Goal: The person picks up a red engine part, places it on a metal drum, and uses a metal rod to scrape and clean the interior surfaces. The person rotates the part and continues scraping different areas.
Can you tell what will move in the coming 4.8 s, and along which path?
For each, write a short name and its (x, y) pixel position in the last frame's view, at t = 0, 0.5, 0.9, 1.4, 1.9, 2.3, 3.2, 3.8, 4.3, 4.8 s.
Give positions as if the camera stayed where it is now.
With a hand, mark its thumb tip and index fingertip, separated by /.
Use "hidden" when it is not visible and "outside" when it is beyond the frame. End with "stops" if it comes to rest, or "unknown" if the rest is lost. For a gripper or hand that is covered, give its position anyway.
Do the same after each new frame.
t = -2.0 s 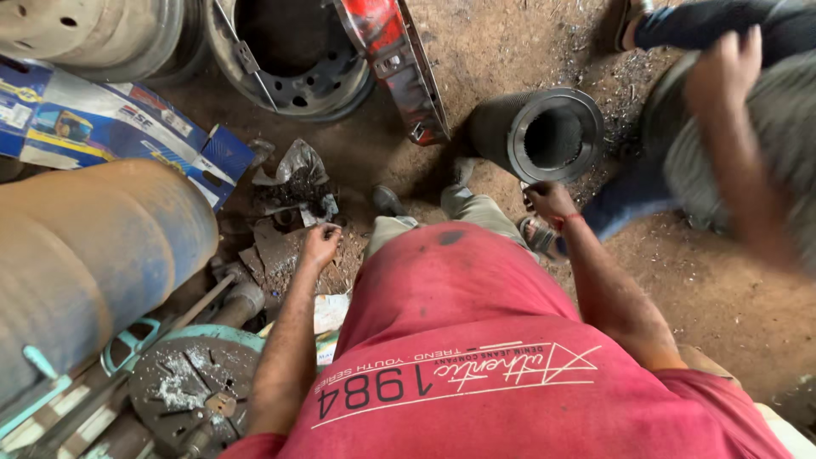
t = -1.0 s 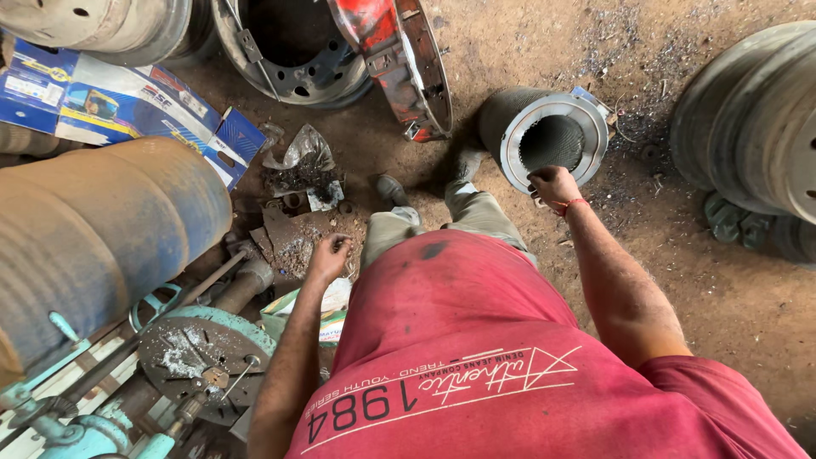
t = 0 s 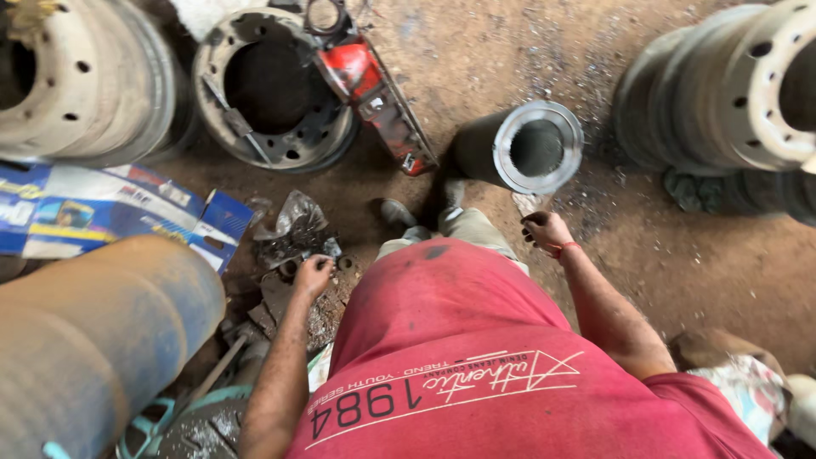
red engine flywheel housing: (372, 96) (372, 96) (372, 96) (372, 96) (372, 96) (372, 96) (372, 96) (359, 71) (374, 87) (385, 101)
left hand: (333, 259)/(333, 258) (329, 262)/(329, 262) (334, 245)/(334, 247) (335, 258)/(335, 258) (350, 243)/(352, 244) (408, 253)/(409, 259) (359, 180)/(356, 182) (366, 96)/(356, 112) (370, 96)/(356, 111) (396, 117)/(379, 128)
right hand: (526, 222)/(522, 222) (519, 244)/(515, 241) (524, 256)/(521, 253) (529, 234)/(527, 233) (548, 216)/(542, 217) (576, 159)/(572, 162) (483, 58)/(476, 61) outside (315, 3)/(330, 3) (349, 12)/(361, 9)

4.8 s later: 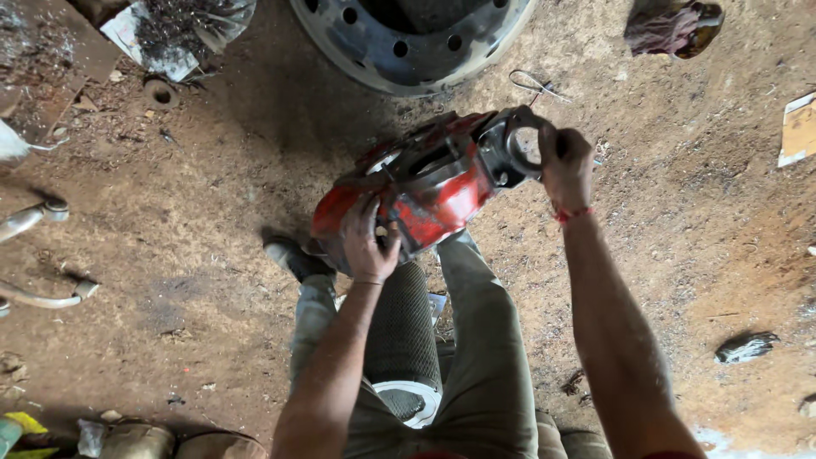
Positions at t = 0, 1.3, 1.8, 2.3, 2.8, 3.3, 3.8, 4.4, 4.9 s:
red engine flywheel housing: (418, 189) (302, 222) (284, 232) (277, 232) (296, 211) (313, 215) (320, 228) (326, 236) (330, 234)
left hand: (396, 224)/(375, 197) (301, 241)/(304, 232) (308, 234)/(302, 235) (309, 252)/(290, 238) (311, 254)/(284, 237) (306, 259)/(285, 241) (341, 298)/(318, 283) (364, 326)/(368, 346) (376, 339)/(375, 340)
right hand: (543, 128)/(545, 143) (299, 268)/(292, 262) (319, 270)/(310, 263) (434, 249)/(428, 246) (432, 231)/(429, 230) (427, 227)/(416, 231) (423, 229)/(406, 232) (430, 236)/(408, 240) (437, 237)/(415, 247)

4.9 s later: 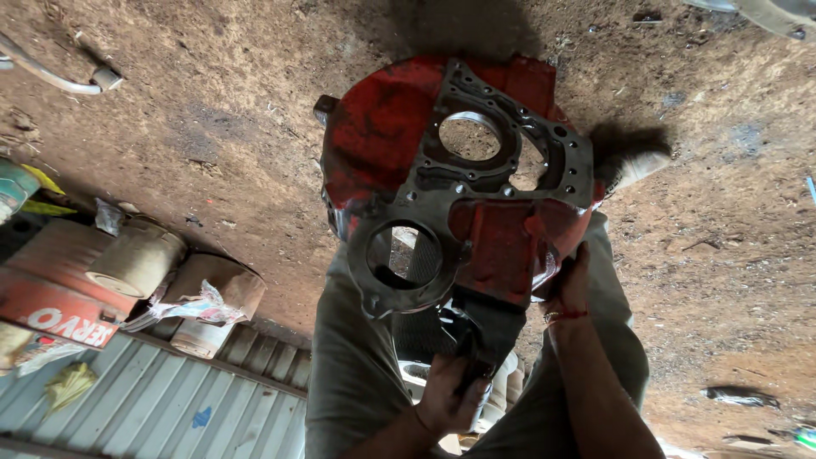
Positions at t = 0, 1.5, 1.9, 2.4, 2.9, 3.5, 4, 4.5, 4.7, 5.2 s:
red engine flywheel housing: (456, 185) (448, 204) (448, 207) (446, 206) (448, 204) (449, 210) (450, 213) (444, 215) stops
left hand: (486, 383)/(481, 379) (458, 394)/(451, 390) (462, 400)/(449, 398) (460, 396)/(450, 391) (462, 397)/(450, 395) (463, 398)/(451, 394) (463, 403)/(453, 394) (462, 409)/(448, 404) (461, 408)/(449, 396) (459, 411)/(450, 386)
right hand: (583, 241)/(542, 232) (563, 264)/(532, 254) (568, 263)/(539, 254) (568, 270)/(540, 262) (565, 268)/(539, 260) (567, 264)/(543, 257) (566, 266)/(544, 259) (563, 274)/(543, 263) (561, 271)/(536, 260) (555, 269)/(545, 256)

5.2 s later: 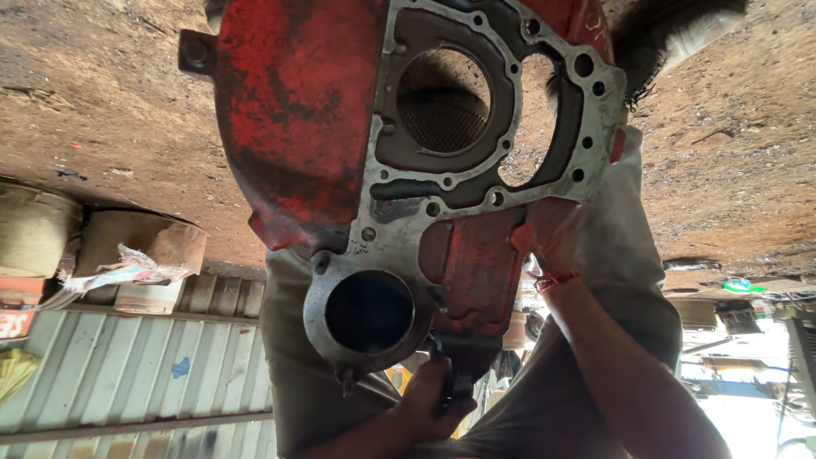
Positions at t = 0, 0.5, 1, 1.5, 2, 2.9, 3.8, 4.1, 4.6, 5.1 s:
red engine flywheel housing: (411, 150) (428, 155) (426, 154) (404, 144) (410, 124) (460, 140) (152, 105) (54, 74) (139, 72) (128, 44)
left hand: (470, 403)/(455, 373) (478, 409)/(462, 398) (479, 405)/(464, 391) (457, 397)/(444, 360) (445, 389)/(440, 361) (515, 423)/(505, 430) outside outside outside outside
right hand: (563, 198)/(549, 181) (570, 191)/(550, 179) (567, 192)/(542, 181) (568, 197)/(537, 186) (583, 188)/(535, 171) (655, 118)/(606, 111) (461, 154)/(409, 143) (468, 121)/(397, 94) (664, 33)/(610, 52) outside

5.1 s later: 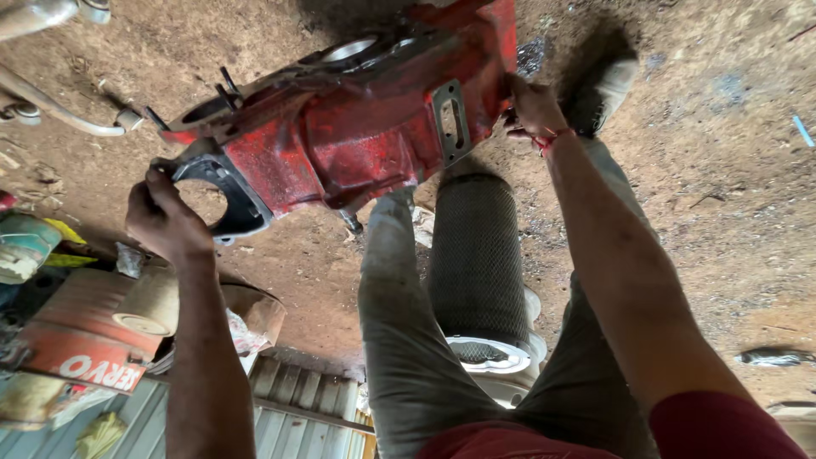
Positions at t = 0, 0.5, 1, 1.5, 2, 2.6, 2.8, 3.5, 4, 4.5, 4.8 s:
red engine flywheel housing: (344, 125) (342, 124) (341, 135) (344, 130) (343, 123) (336, 123) (343, 118) (348, 115) (349, 111) (355, 129) (339, 141)
left hand: (151, 171)/(169, 171) (124, 167)/(147, 167) (122, 170)/(146, 169) (132, 166)/(154, 179) (123, 156)/(146, 166) (97, 133)/(125, 141) (100, 133)/(131, 142) (132, 143)/(155, 153) (135, 126)/(159, 134) (181, 179)/(203, 194) (245, 199)/(272, 220)
right hand: (508, 78)/(501, 98) (499, 78)/(491, 103) (496, 92)/(481, 105) (507, 103)/(487, 111) (507, 101)/(488, 108) (507, 85)/(492, 108) (508, 76)/(493, 99) (526, 88)/(510, 95) (533, 76)/(510, 97) (538, 94)/(524, 106) (579, 131)/(586, 118)

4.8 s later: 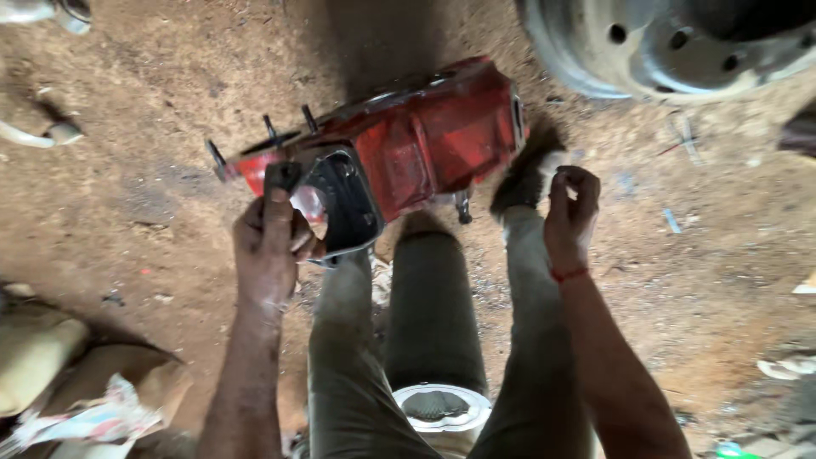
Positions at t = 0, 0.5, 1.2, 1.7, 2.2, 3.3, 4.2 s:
red engine flywheel housing: (380, 156) (337, 184) (350, 170) (381, 160) (362, 160) (342, 165) (341, 152)
left hand: (278, 197)/(296, 224) (304, 239)/(330, 249) (465, 102)/(423, 81) (586, 79)/(530, 39) (530, 86)/(514, 39) (244, 278)/(265, 250) (268, 278)/(268, 274)
right hand: (560, 181)/(563, 172) (313, 274)/(313, 250) (348, 127)/(376, 114) (364, 165)/(369, 138) (331, 148)/(329, 137) (428, 206)/(425, 192) (432, 11)/(458, 6)

